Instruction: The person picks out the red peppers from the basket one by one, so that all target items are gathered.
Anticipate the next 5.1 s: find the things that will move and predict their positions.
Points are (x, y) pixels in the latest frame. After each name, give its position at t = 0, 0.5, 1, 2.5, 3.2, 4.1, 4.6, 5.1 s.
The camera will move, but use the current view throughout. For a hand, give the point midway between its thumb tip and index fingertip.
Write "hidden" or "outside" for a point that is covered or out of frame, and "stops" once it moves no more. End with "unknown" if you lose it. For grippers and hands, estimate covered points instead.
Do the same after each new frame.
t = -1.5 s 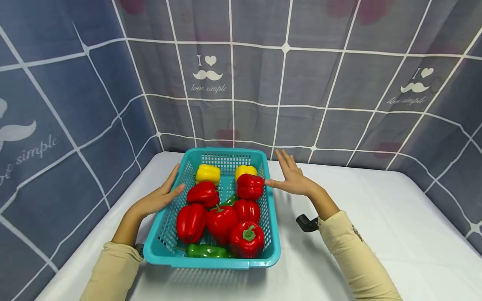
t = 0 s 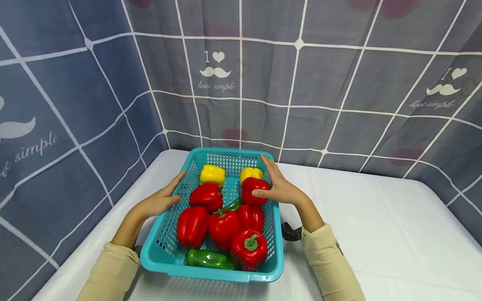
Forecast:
red bell pepper: (255, 190) (255, 190) (254, 189) (256, 190) (262, 183) (283, 174) (290, 173) (295, 176)
right hand: (255, 173) (252, 177) (250, 182) (252, 189) (258, 182) (278, 172) (285, 172) (289, 175)

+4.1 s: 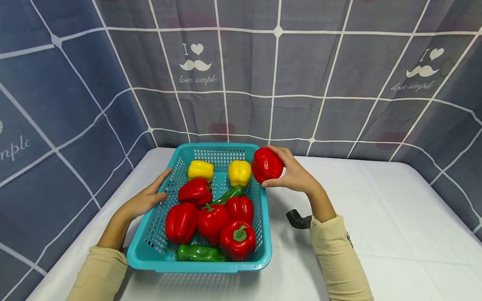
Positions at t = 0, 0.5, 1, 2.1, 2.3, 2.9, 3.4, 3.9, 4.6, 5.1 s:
red bell pepper: (267, 166) (273, 164) (279, 167) (279, 178) stops
right hand: (263, 165) (270, 164) (275, 166) (276, 178) (276, 179) (278, 178) (276, 176) (272, 172) (262, 173) (237, 186)

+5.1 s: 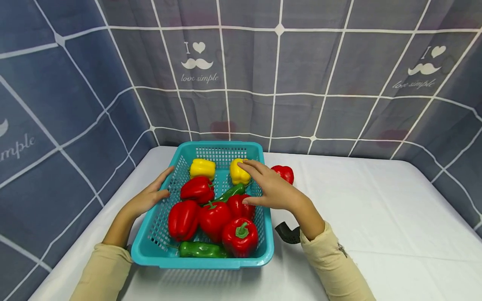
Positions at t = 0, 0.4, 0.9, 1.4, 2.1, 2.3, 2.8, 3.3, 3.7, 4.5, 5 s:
red bell pepper: (215, 220) (215, 220) (215, 220) (215, 220) (215, 218) (214, 217) (214, 215) (214, 206) (224, 192) (267, 185) (264, 184)
right hand: (239, 184) (218, 206) (206, 223) (208, 226) (209, 224) (208, 224) (206, 220) (206, 209) (215, 191) (258, 179) (254, 180)

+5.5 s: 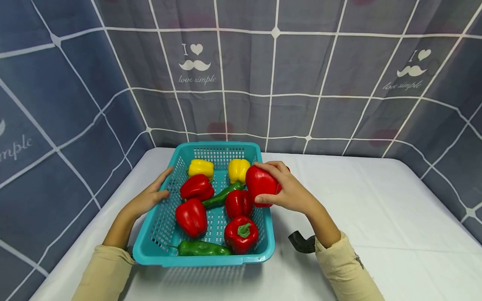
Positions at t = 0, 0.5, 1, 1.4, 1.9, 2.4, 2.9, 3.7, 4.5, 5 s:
red bell pepper: (261, 184) (266, 183) (273, 179) (288, 173) (304, 169) (308, 173) (307, 177) stops
right hand: (254, 182) (258, 185) (265, 180) (281, 173) (297, 170) (303, 173) (303, 175) (300, 180) (304, 179) (306, 177)

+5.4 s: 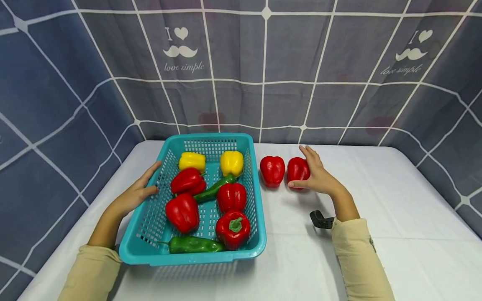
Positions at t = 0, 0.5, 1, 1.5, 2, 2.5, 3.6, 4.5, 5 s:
red bell pepper: (182, 212) (182, 212) (182, 212) (182, 212) (182, 212) (182, 212) (175, 211) (216, 167) (243, 159)
right hand: (294, 165) (266, 164) unknown

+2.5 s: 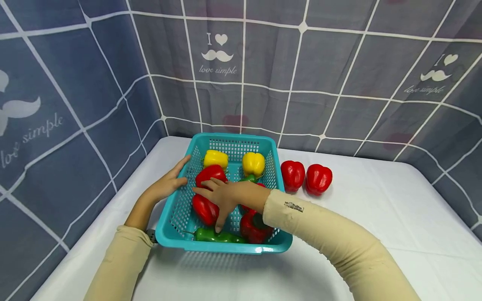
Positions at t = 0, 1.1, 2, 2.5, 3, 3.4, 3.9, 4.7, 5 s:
red bell pepper: (205, 208) (201, 204) (244, 165) (271, 161) (306, 161) (324, 166) (345, 168) (351, 181) (349, 186)
right hand: (200, 210) (197, 205) (240, 165) (271, 159) (309, 161) (328, 166) (348, 168) (354, 180) (352, 185)

